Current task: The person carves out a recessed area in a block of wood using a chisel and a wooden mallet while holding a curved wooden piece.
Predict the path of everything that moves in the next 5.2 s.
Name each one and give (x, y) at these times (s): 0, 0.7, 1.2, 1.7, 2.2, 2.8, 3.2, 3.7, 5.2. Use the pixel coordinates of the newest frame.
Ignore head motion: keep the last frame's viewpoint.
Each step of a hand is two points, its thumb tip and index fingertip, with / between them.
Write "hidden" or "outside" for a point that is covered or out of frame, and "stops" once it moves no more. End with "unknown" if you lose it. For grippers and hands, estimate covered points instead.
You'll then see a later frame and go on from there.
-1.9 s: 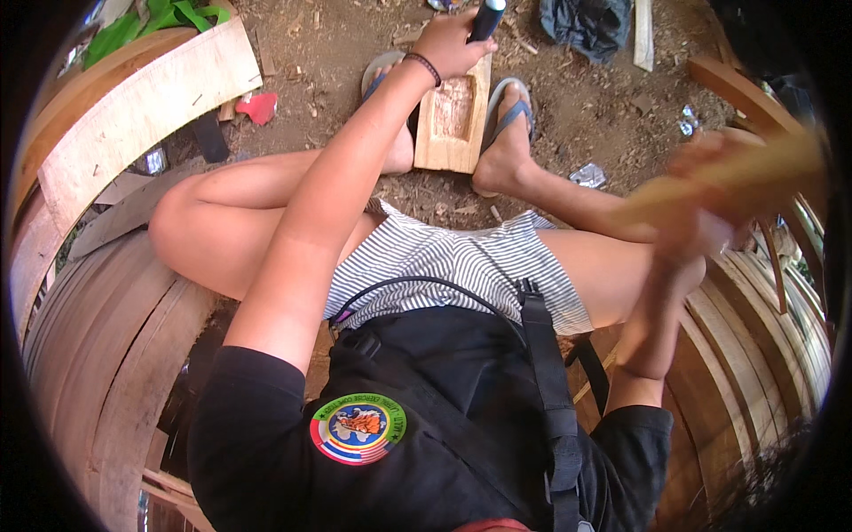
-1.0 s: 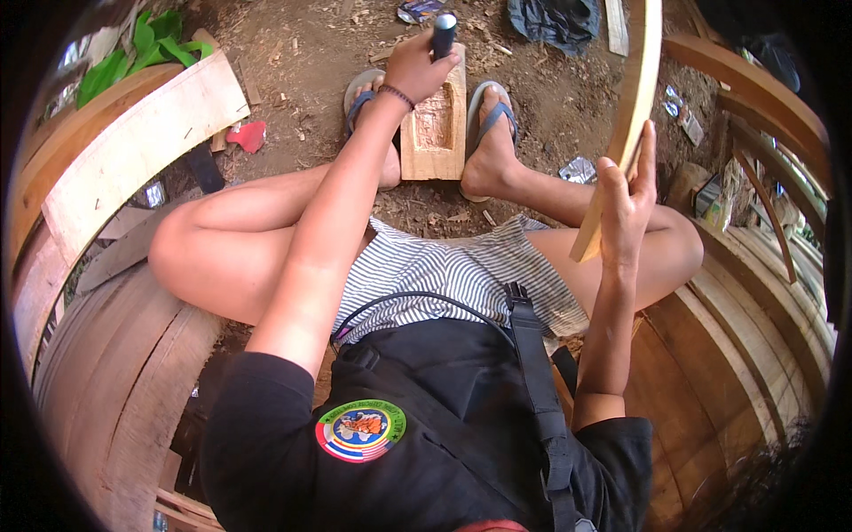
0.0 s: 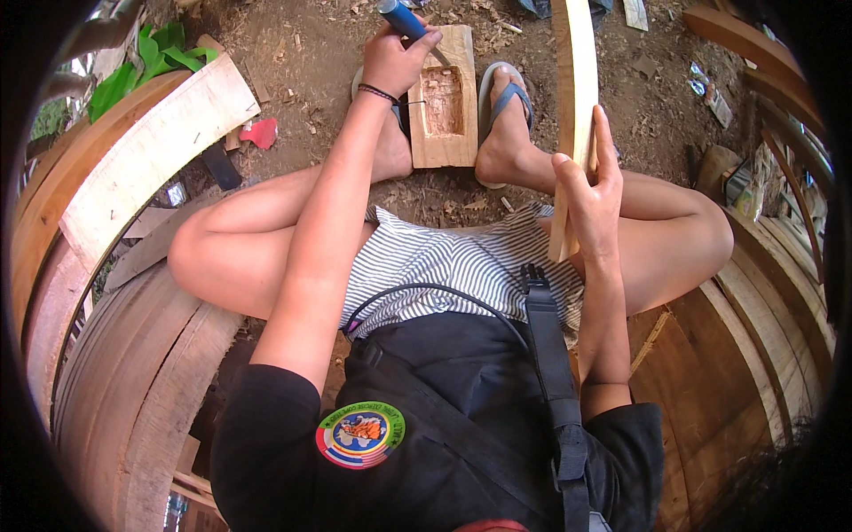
blue-handled chisel: (415, 32) (453, 23) (459, 19) (457, 16) (456, 34) (462, 43) (422, 11) (408, 27) (435, 22)
curved pale wooden piece: (576, 86) (691, 109) (771, 176) (734, 143) (492, 36) (582, 54) (608, 72) (615, 76) (525, 52)
left hand: (437, 35)/(424, 29) (465, 34)/(452, 19) (470, 34)/(460, 18) (474, 34)/(462, 16) (467, 42)/(457, 20) (476, 52)/(467, 35) (443, 2)/(431, 13) (427, 29)/(416, 23) (459, 28)/(446, 11)
right hand: (559, 156)/(596, 111) (641, 186)/(680, 99) (703, 175)/(717, 85) (621, 151)/(646, 78) (542, 163)/(580, 89) (560, 162)/(618, 90) (582, 133)/(625, 93) (590, 124)/(623, 92) (545, 179)/(582, 92)

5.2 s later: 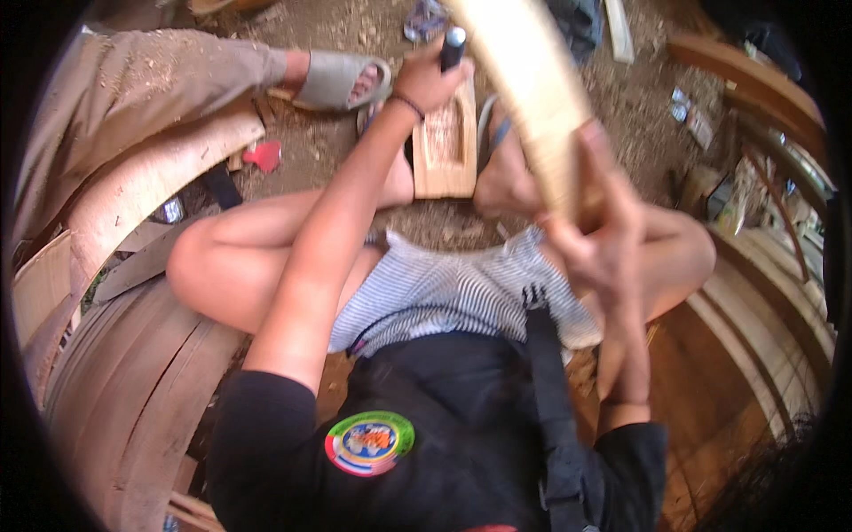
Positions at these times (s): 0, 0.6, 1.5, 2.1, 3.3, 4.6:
blue-handled chisel: (450, 55) (392, 49) (414, 62) (417, 61) (414, 63) (449, 50)
curved pale wooden piece: (539, 93) (591, 117) (549, 126) (543, 128) (538, 129) (566, 89)
left hand: (472, 62)/(460, 45) (407, 31)/(404, 36) (432, 63)/(419, 58) (441, 65)/(428, 67) (434, 65)/(426, 62) (454, 61)/(448, 54)
right hand: (552, 208)/(587, 130) (572, 205)/(612, 149) (540, 213)/(573, 154) (537, 218)/(570, 156) (532, 215)/(565, 157) (558, 156)/(591, 76)

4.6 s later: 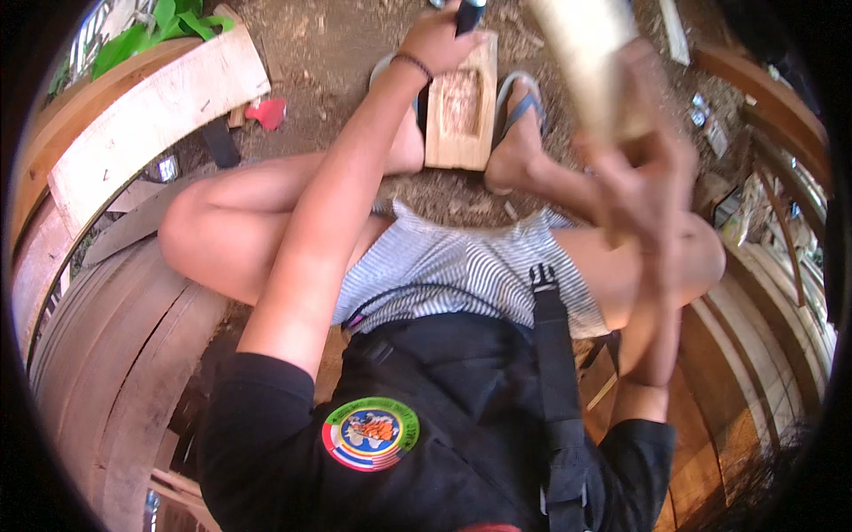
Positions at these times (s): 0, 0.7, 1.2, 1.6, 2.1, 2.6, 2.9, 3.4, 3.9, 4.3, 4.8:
blue-handled chisel: (466, 20) (467, 19) (462, 17) (435, 29) (442, 27) (446, 31) (459, 36) (456, 33) (425, 29) stops
curved pale wooden piece: (596, 66) (549, 61) (574, 107) (599, 109) (584, 100) (585, 101) (628, 103) (631, 83) (620, 85) (613, 89) (609, 90)
left hand: (471, 31)/(464, 25) (474, 33)/(460, 17) outside (449, 34)/(443, 31) (458, 30)/(447, 27) (458, 34)/(446, 30) (474, 49)/(465, 37) (471, 46)/(461, 34) (439, 34)/(424, 32) (437, 31)/(424, 29) (444, 35)/(429, 36)
right hand: (584, 133)/(622, 57) (554, 154)/(584, 89) (562, 162)/(591, 123) (585, 153)/(605, 123) (571, 150)/(593, 118) (572, 149)/(596, 117) (614, 159)/(651, 97) (598, 148)/(662, 51) (593, 140)/(636, 92) (585, 144)/(632, 93) (582, 139)/(629, 92)

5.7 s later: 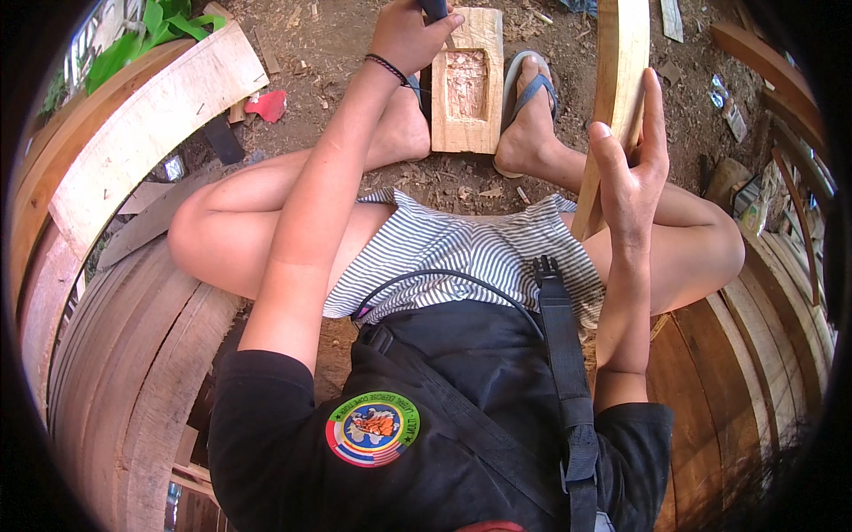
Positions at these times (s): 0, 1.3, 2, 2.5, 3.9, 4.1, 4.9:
blue-handled chisel: (437, 13) (459, 15) (447, 25) outside (442, 3) stops
curved pale wooden piece: (622, 73) (676, 82) (614, 42) (625, 79) (543, 71) stops
left hand: (455, 20)/(441, 15) (479, 30)/(463, 7) (478, 28)/(461, 13) outside (460, 4)/outside stops
right hand: (593, 125)/(645, 74) (570, 155)/(650, 44) (594, 120)/(639, 58) (615, 120)/(632, 86) (546, 139)/(566, 104) stops

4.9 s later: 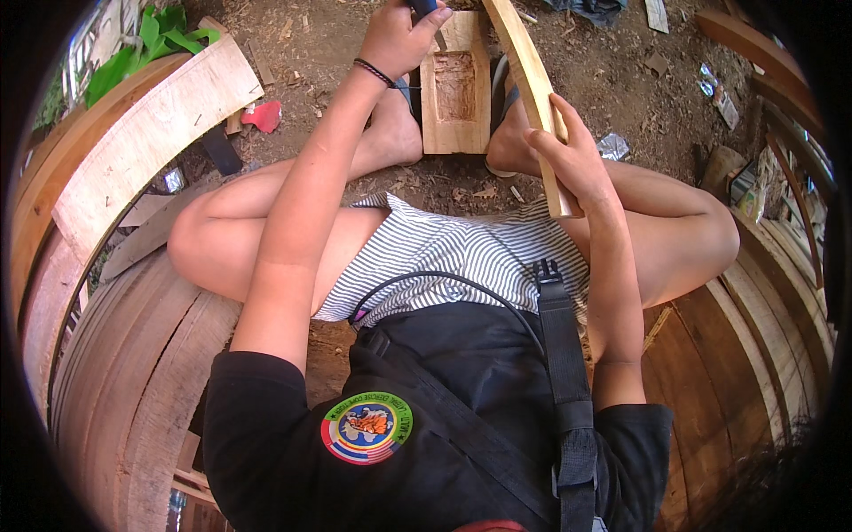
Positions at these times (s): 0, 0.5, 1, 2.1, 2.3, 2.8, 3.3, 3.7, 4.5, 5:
blue-handled chisel: (427, 12) (425, 14) (443, 17) outside (390, 5) (419, 7) (422, 9) (452, 4) (440, 17) (409, 17)
curved pale wooden piece: (528, 70) (528, 71) (723, 87) (570, 51) (597, 57) (568, 62) (577, 61) (575, 53) (507, 39) (569, 65)
left hand: (445, 9)/outside (441, 10)/(434, 2) (457, 25)/(446, 6) (461, 2)/outside outside (433, 8)/(424, 3) (433, 9)/(428, 6) (463, 13)/outside (465, 19)/outside (414, 9)/(406, 3)
right hand: (533, 134)/(555, 98) (534, 134)/(555, 100) (639, 96)/(697, 6) (579, 143)/(604, 70) (579, 134)/(614, 80) (556, 132)/(586, 73) (562, 127)/(595, 74) (565, 121)/(597, 49) (539, 138)/(553, 52) (563, 129)/(589, 78)

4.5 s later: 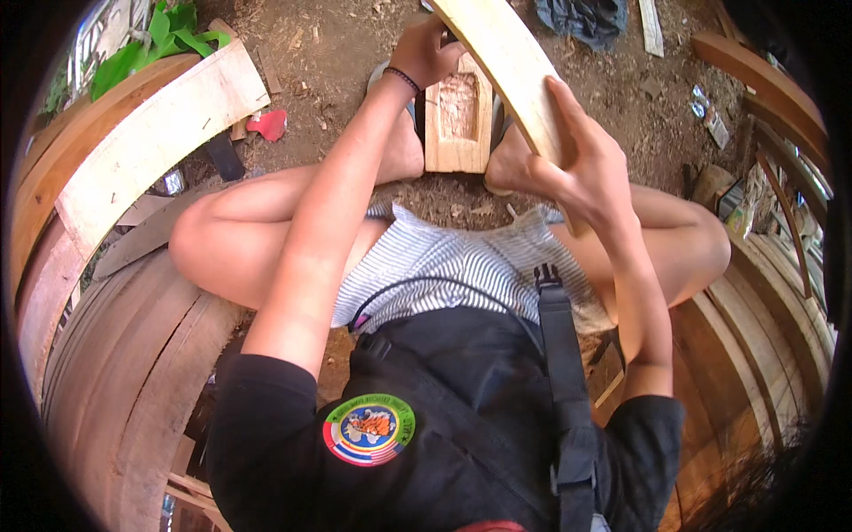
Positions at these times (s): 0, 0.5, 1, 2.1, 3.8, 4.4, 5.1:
blue-handled chisel: (447, 37) (417, 35) (439, 35) (456, 42) (436, 33) (474, 40) (385, 47)
curved pale wooden piece: (513, 64) (569, 89) (551, 91) (683, 115) (617, 85) (578, 87) (609, 94)
left hand: (471, 40)/(464, 19) (423, 28)/(415, 21) (454, 38)/(446, 30) (470, 45)/(457, 27) (447, 33)/(438, 24) (494, 43)/(492, 16) (389, 32)/(382, 33)
right hand: (539, 160)/(555, 78) (561, 151)/(587, 101) (546, 167)/(578, 101) (624, 188)/(683, 92) (606, 130)/(628, 90) (574, 179)/(593, 104) (594, 153)/(623, 98)

